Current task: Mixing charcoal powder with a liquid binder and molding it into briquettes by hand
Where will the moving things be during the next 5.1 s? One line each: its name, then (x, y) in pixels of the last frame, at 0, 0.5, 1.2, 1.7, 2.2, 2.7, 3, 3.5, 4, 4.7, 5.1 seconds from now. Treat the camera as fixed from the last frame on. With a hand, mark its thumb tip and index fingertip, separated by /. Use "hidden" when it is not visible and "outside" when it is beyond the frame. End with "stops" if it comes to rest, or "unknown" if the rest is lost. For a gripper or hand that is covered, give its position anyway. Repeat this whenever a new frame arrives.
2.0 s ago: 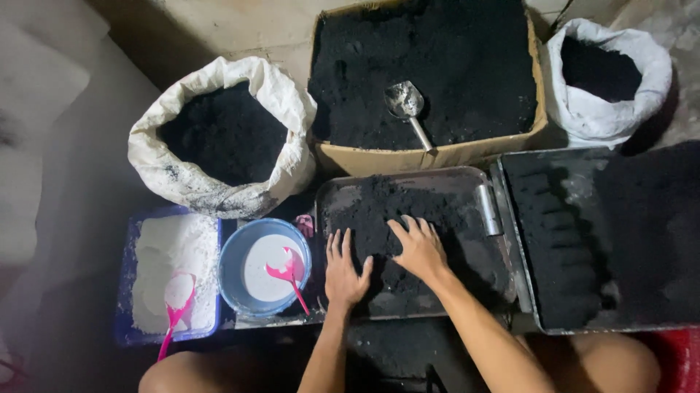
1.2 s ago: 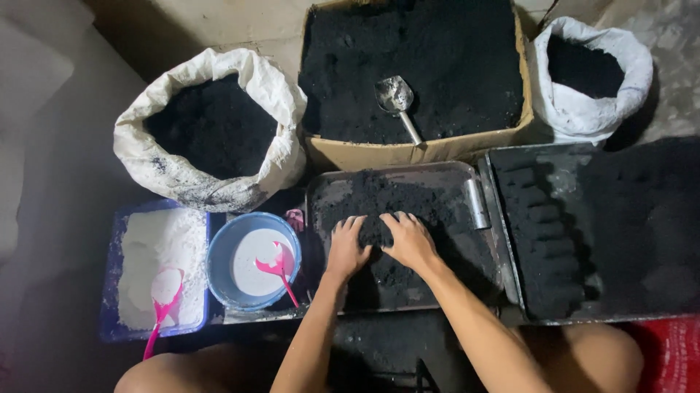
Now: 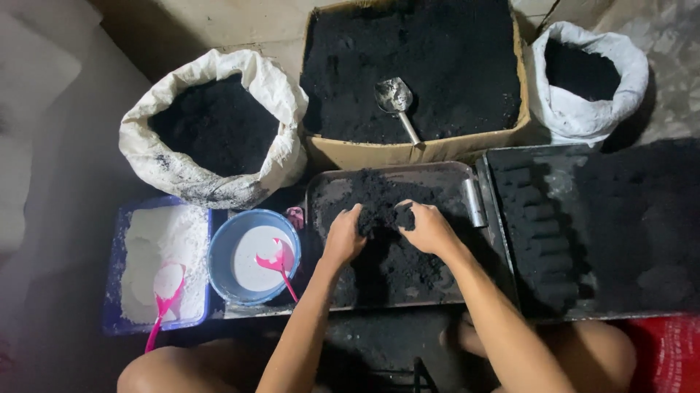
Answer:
left hand: (368, 238)/(363, 207) (380, 249)/(376, 209) (366, 240)/(362, 215) (360, 241)/(363, 213) (383, 259)/(369, 211) (375, 243)/(362, 212) (374, 244)/(358, 215) (373, 243)/(359, 218) (373, 243)/(359, 218) (371, 238)/(359, 218) (370, 238)/(358, 219)
right hand: (403, 226)/(400, 211) (386, 247)/(382, 209) (405, 222)/(404, 204) (416, 221)/(414, 203) (388, 259)/(396, 208) (401, 235)/(399, 220) (401, 226)/(396, 207) (404, 208)/(414, 202) (412, 223)/(410, 202) (392, 243)/(393, 221) (408, 216)/(409, 203)

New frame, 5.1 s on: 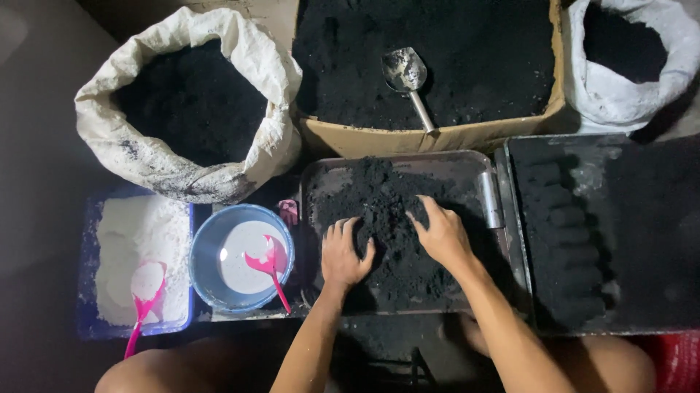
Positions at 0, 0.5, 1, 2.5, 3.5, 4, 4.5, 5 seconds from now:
right hand: (415, 219)/(416, 203) (422, 212)/(425, 198) (428, 217)/(435, 218) (416, 237)/(417, 220) (389, 256)/(393, 214) (395, 242)/(392, 220) (394, 246)/(394, 215) (403, 232)/(405, 216)

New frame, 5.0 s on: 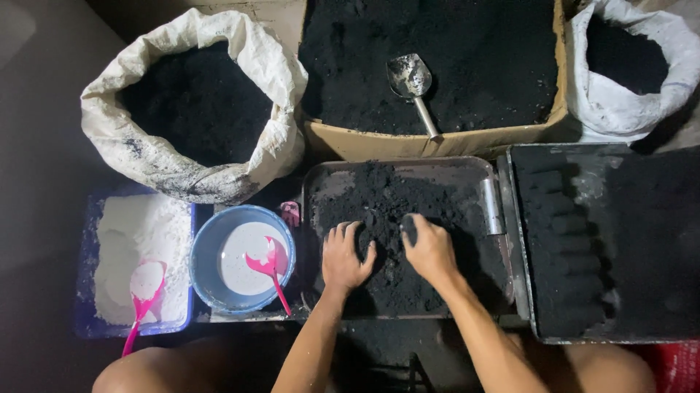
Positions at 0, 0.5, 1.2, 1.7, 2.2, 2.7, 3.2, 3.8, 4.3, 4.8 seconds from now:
right hand: (405, 236)/(407, 220) (429, 214)/(437, 239) (437, 211)/(432, 219) (420, 209)/(427, 209) (402, 285)/(427, 218) (416, 242)/(407, 223) (381, 268)/(374, 206) (400, 238)/(395, 221) (391, 260)/(404, 218) (399, 231)/(407, 223)

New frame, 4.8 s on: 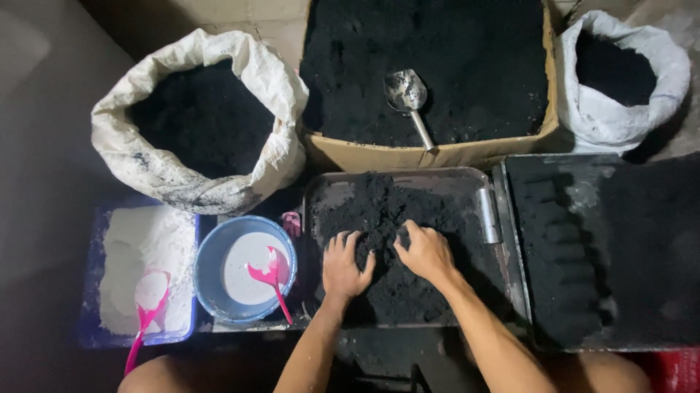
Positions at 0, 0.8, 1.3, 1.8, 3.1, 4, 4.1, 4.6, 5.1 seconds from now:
left hand: (372, 254)/(361, 234) (372, 255)/(359, 234) (371, 254)/(360, 233) (371, 253)/(359, 233) (374, 256)/(360, 235) (375, 255)/(369, 232) (372, 256)/(365, 237) (371, 254)/(361, 224) (376, 264)/(378, 236)
right hand: (398, 240)/(406, 232) (429, 217)/(434, 211) (426, 217)/(427, 217) (422, 224)/(424, 218) (389, 264)/(400, 227) (405, 252)/(404, 235) (405, 247)/(407, 236) (386, 271)/(391, 238) (392, 278)/(397, 208)

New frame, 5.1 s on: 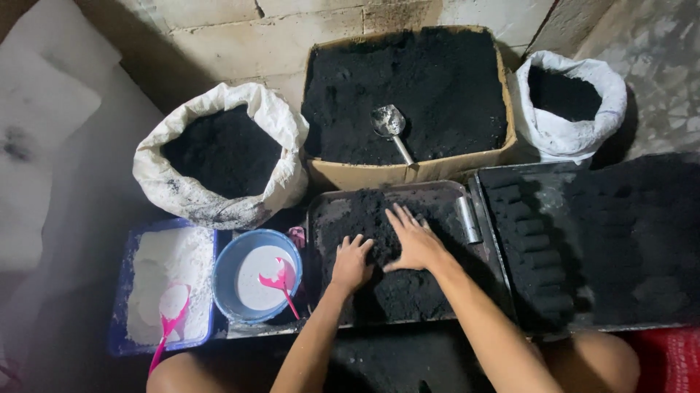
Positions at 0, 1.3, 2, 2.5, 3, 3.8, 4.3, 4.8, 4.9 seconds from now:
left hand: (372, 267)/(373, 242) (376, 234)/(382, 219) (367, 237)/(370, 227) (369, 237)/(370, 215) (373, 243)/(368, 220) (381, 314)/(365, 243) (363, 266)/(373, 241) (366, 258)/(362, 237) (370, 251)/(365, 235)
right hand: (385, 272)/(385, 212) (404, 219)/(412, 215) (422, 213)/(423, 223) (413, 225)/(414, 218) (420, 226)/(421, 214) (399, 301)/(407, 238) (401, 269)/(393, 241) (418, 242)/(411, 225) (418, 240)/(410, 222)

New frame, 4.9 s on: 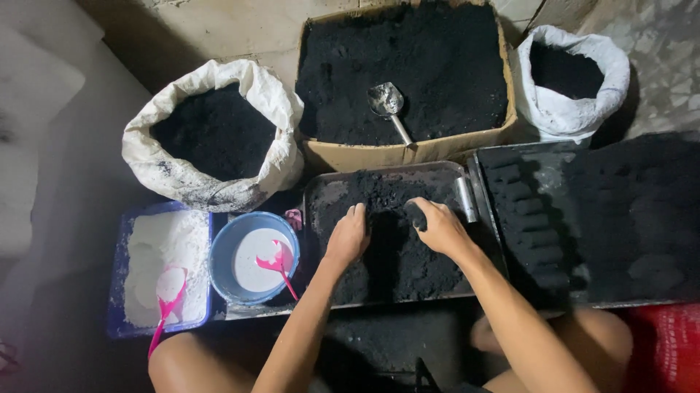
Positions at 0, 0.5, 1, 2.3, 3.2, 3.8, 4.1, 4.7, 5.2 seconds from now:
left hand: (368, 233)/(363, 217) (374, 221)/(362, 222) (372, 217)/(365, 213) (379, 207)/(361, 209) (373, 216)/(363, 199) (349, 234)/(344, 217) stops
right hand: (416, 220)/(409, 203) (418, 209)/(424, 217) (419, 211)/(423, 194) (430, 210)/(429, 194) (419, 202)/(425, 193) (405, 208)/(403, 196) (396, 196)/(401, 197) (406, 207)/(408, 203) (400, 204)/(397, 202)

